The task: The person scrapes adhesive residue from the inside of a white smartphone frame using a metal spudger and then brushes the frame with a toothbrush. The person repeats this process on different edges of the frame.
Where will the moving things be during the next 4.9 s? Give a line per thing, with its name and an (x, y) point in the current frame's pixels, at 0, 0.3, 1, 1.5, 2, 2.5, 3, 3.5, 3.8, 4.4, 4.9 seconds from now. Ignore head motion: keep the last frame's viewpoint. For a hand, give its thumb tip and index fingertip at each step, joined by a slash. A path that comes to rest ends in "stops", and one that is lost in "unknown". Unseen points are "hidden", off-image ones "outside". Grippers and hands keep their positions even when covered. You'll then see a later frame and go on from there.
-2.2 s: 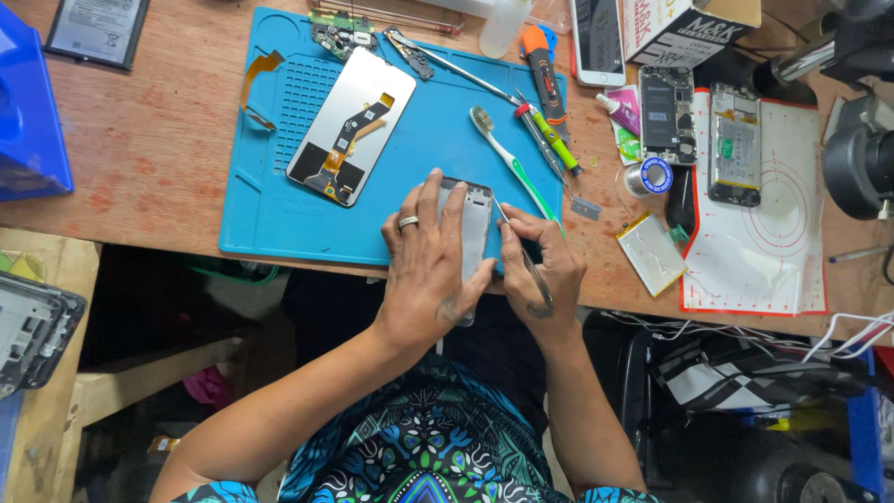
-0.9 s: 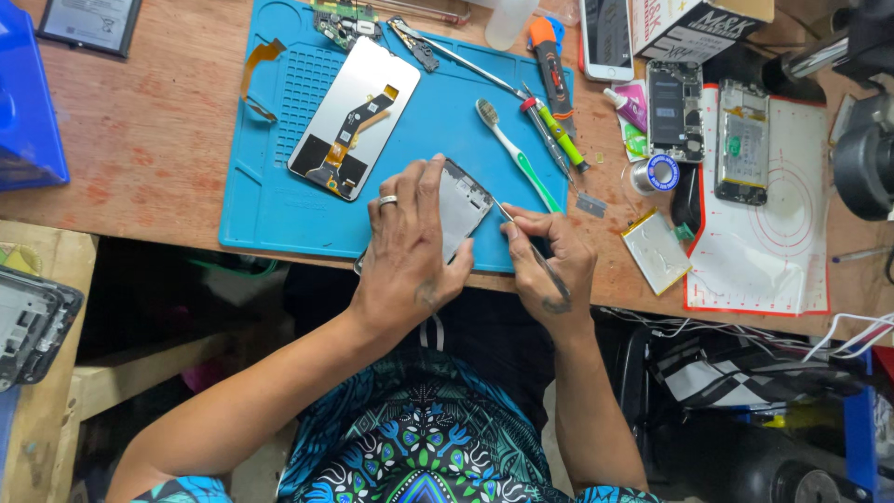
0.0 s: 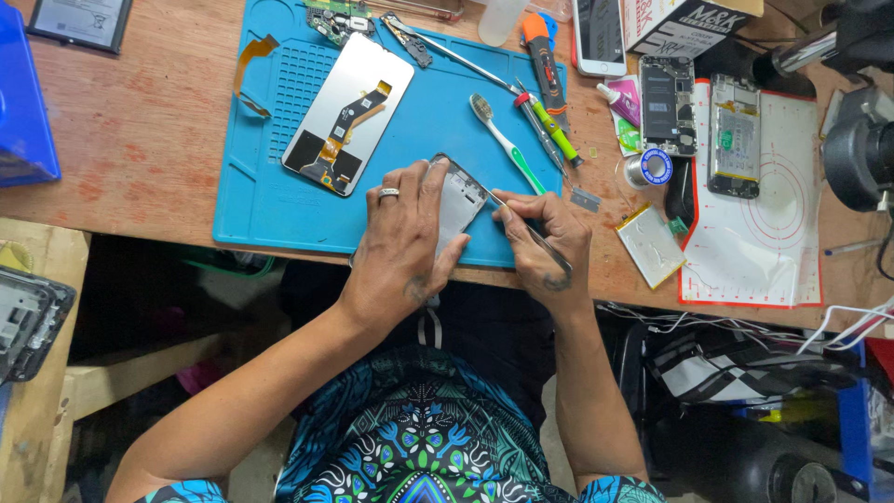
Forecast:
white smartphone frame: (433, 218) (434, 217) (431, 222) (426, 219) (425, 219) (425, 218) (424, 218) (421, 219) (425, 219) (418, 215) (413, 236)
metal spudger: (531, 232) (535, 229) (526, 264) (521, 264) (522, 264) (512, 250) (512, 244) (500, 227) (521, 259) (506, 205) (526, 245)
left hand: (465, 243)/(439, 163) (467, 242)/(439, 162) (452, 253)/(455, 175) (449, 246)/(451, 196) (451, 247)/(452, 194) (449, 246)/(455, 195) (450, 246)/(455, 195) (451, 247)/(452, 195) (450, 246)/(454, 195) (449, 247)/(454, 196) (432, 277)/(457, 230)
right hand: (506, 211)/(508, 213) (508, 207)/(512, 209) (506, 236)/(511, 238) (509, 239)/(513, 241) (507, 236)/(512, 243) (498, 220)/(503, 224) (498, 213)/(502, 216) (485, 202)/(490, 198) (509, 237)/(514, 241) (487, 184)/(489, 184) (503, 228)/(505, 225)

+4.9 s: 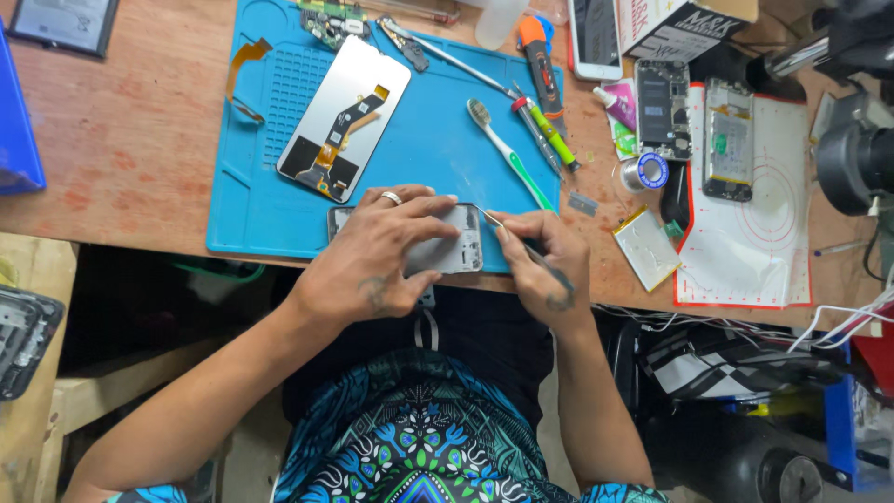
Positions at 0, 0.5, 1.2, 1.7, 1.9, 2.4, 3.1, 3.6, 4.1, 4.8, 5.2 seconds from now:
white smartphone frame: (412, 239) (412, 229) (414, 232) (415, 234) (417, 236) (417, 235) (377, 210) (393, 209) (244, 175) (282, 206) (290, 207)
metal spudger: (525, 247) (542, 224) (542, 224) (541, 225) (534, 230) (571, 247) (620, 200) (625, 197) stops
green and white toothbrush: (513, 161) (513, 161) (513, 161) (513, 161) (513, 161) (513, 161) (513, 161) (545, 163) (498, 254) (447, 272) (434, 269)
left hand: (431, 280)/(457, 232) (452, 271)/(453, 222) (453, 275)/(456, 206) (453, 278)/(457, 200) (448, 282)/(462, 202) (418, 277)/(417, 182) (400, 264)/(336, 116) (409, 263)/(349, 97) (296, 244)/(74, 55) (323, 261)/(170, 71) (338, 257)/(136, 51)
right hand: (503, 230)/(504, 227) (508, 210)/(510, 208) (507, 213)/(510, 211) (510, 212)/(510, 211) (506, 220)/(506, 217) (547, 233)/(556, 226) (645, 215)/(636, 177) (568, 188)/(566, 169) (517, 291)/(510, 263) (479, 308)/(471, 283) (475, 296)/(465, 275)

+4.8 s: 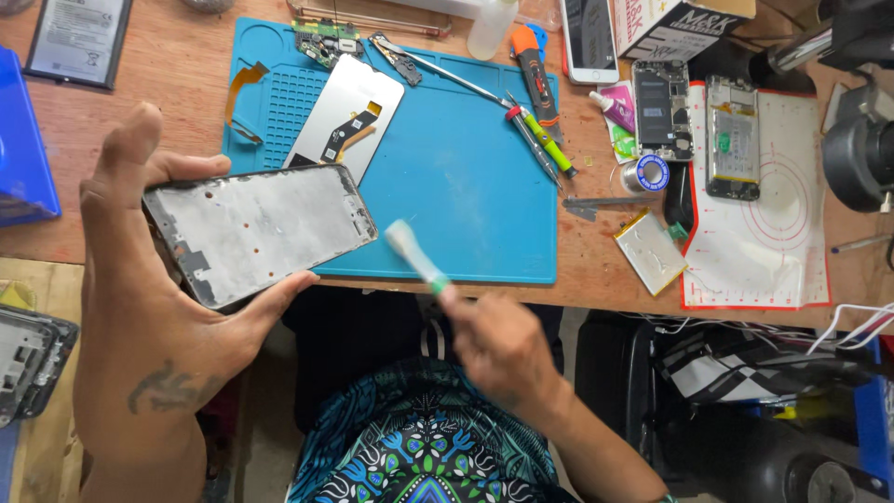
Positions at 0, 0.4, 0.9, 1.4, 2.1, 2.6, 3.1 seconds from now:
white smartphone frame: (263, 232) (266, 234) (394, 248) (410, 249) (348, 279) (127, 318) (111, 316)
green and white toothbrush: (439, 284) (425, 281) (517, 236) (491, 307) (498, 304) (433, 366) (510, 233)
left hand: (311, 280)/(143, 118) (321, 277)/(107, 106) (421, 296)/(350, 154) (442, 294)/(386, 177) (408, 321)/(319, 223) (236, 340)/(24, 290) (232, 339)/outside
right hand: (475, 317)/(465, 293) (470, 305)/(458, 285) (519, 278)/(523, 251) (505, 338)/(498, 309) (504, 342)/(504, 327) (468, 395)/(464, 382) (500, 280)/(506, 268)

